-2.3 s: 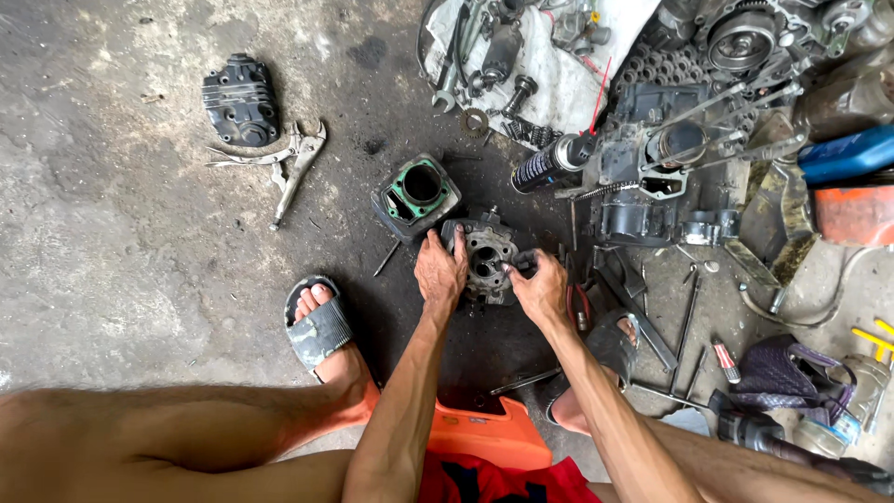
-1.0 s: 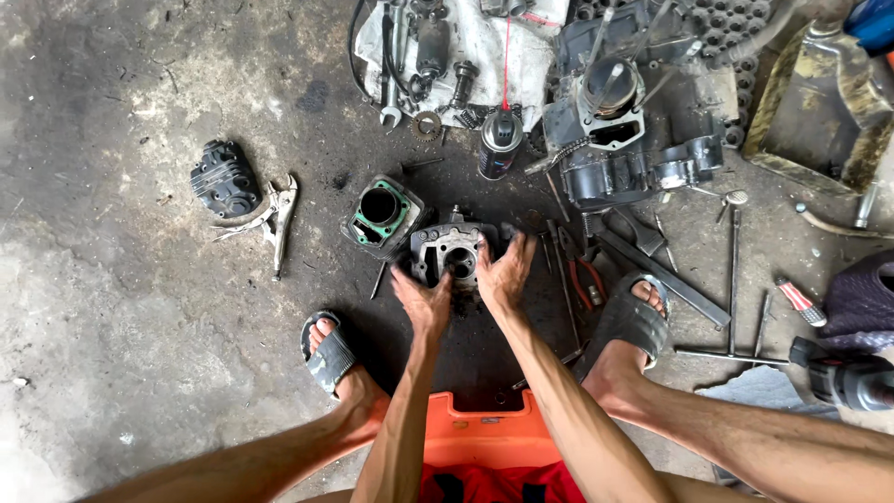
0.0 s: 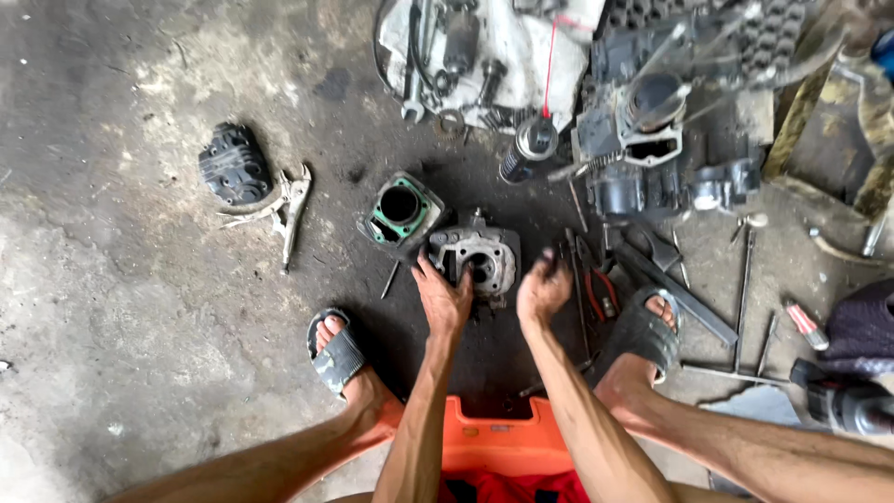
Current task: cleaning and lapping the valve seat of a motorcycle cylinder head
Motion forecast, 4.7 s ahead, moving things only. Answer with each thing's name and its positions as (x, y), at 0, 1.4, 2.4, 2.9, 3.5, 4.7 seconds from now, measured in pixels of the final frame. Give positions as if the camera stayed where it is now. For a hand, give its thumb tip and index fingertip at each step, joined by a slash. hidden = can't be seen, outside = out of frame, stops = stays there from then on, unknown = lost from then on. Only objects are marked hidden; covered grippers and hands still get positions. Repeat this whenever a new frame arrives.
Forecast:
right hand: (543, 255)/(544, 261) (502, 235)/(521, 233) stops

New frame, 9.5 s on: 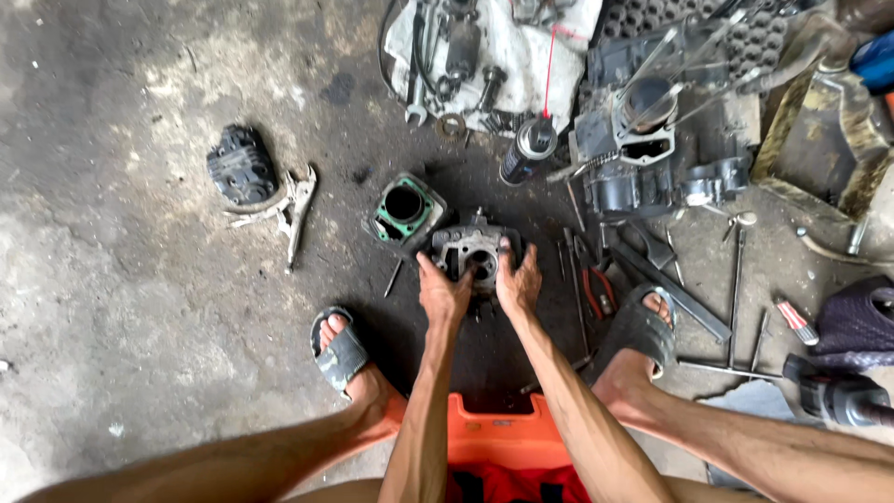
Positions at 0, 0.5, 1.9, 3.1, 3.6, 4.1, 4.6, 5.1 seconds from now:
left hand: (473, 269)/(419, 253) (475, 263)/(423, 259) (453, 258)/(429, 264) (447, 250)/(433, 256) stops
right hand: (504, 241)/(521, 243) (503, 246)/(520, 249) (468, 296)/(466, 282) (468, 333)/(466, 293) (483, 331)/(471, 291) (469, 326)/(466, 281) (467, 321)/(473, 282) (476, 321)/(475, 282)

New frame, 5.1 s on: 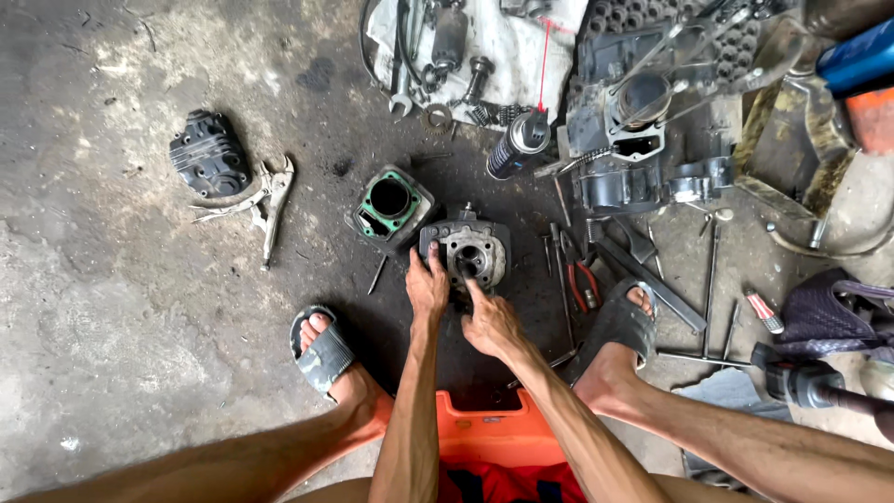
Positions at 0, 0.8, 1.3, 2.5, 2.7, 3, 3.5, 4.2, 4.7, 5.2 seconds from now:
right hand: (466, 318)/(464, 277) (450, 310)/(457, 273) (459, 316)/(462, 275) (459, 320)/(464, 281) (459, 319)/(463, 274) (463, 322)/(466, 285) (459, 320)/(464, 281) (458, 317)/(459, 278) (468, 307)/(463, 278) (487, 252)/(487, 248)

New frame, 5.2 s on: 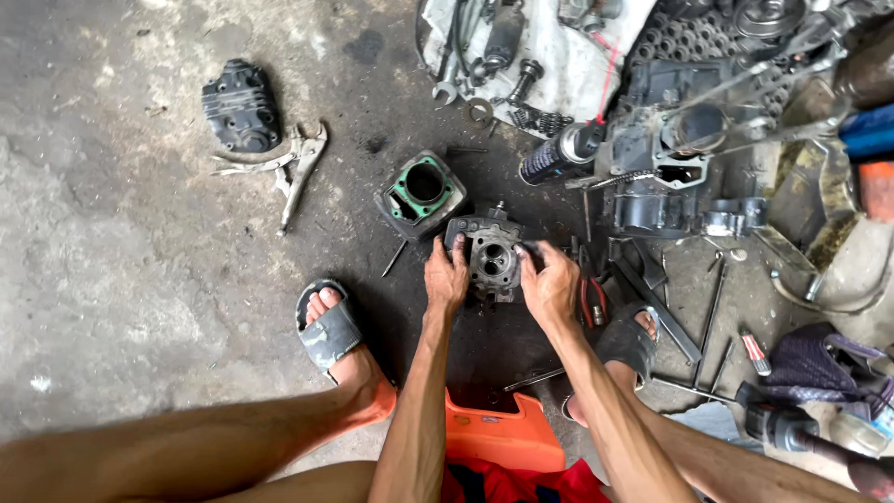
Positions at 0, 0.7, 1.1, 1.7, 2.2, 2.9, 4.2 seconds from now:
left hand: (459, 235)/(449, 235) (460, 237)/(448, 237) (461, 236)/(448, 235) (460, 239)/(450, 238) (462, 240)/(453, 239) (486, 275)/(480, 262) (494, 268)/(493, 251)
right hand: (520, 253)/(521, 249) (490, 285)/(490, 266) (502, 293)/(499, 265) (498, 291)/(496, 260) (506, 296)/(502, 267) (528, 279)/(524, 252) (528, 270)/(541, 243)

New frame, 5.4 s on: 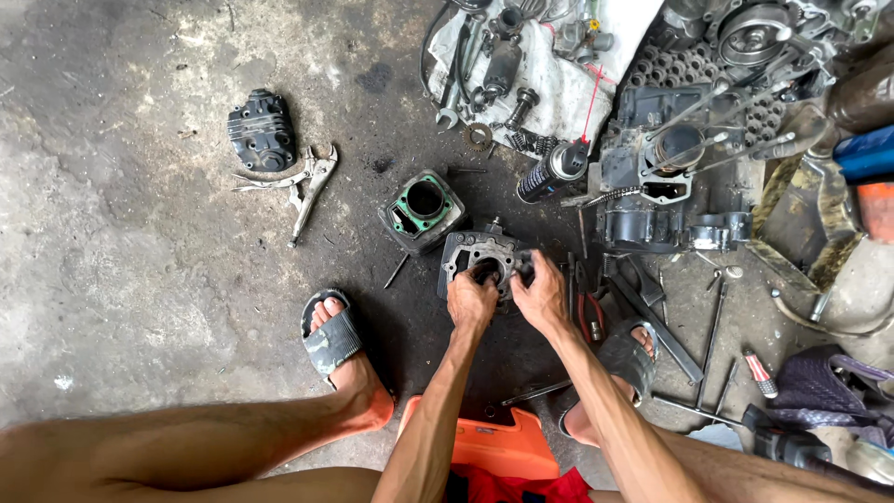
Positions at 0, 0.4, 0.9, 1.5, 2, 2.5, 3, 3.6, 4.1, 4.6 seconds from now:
left hand: (496, 275)/(493, 269) (484, 268)/(486, 268) (494, 274)/(495, 276) (451, 252)/(435, 260) (476, 257)/(448, 267) (476, 258)/(446, 266) (476, 257)/(446, 264) (482, 255)/(453, 263) stops
right hand: (516, 277)/(520, 261) (515, 272)/(516, 261) (512, 277)/(519, 263) (510, 268)/(508, 266) (502, 274)/(507, 272) (502, 275)/(499, 274) (499, 273)/(501, 272) (503, 266)/(504, 270) (510, 266)/(510, 264) (507, 270)/(506, 272)

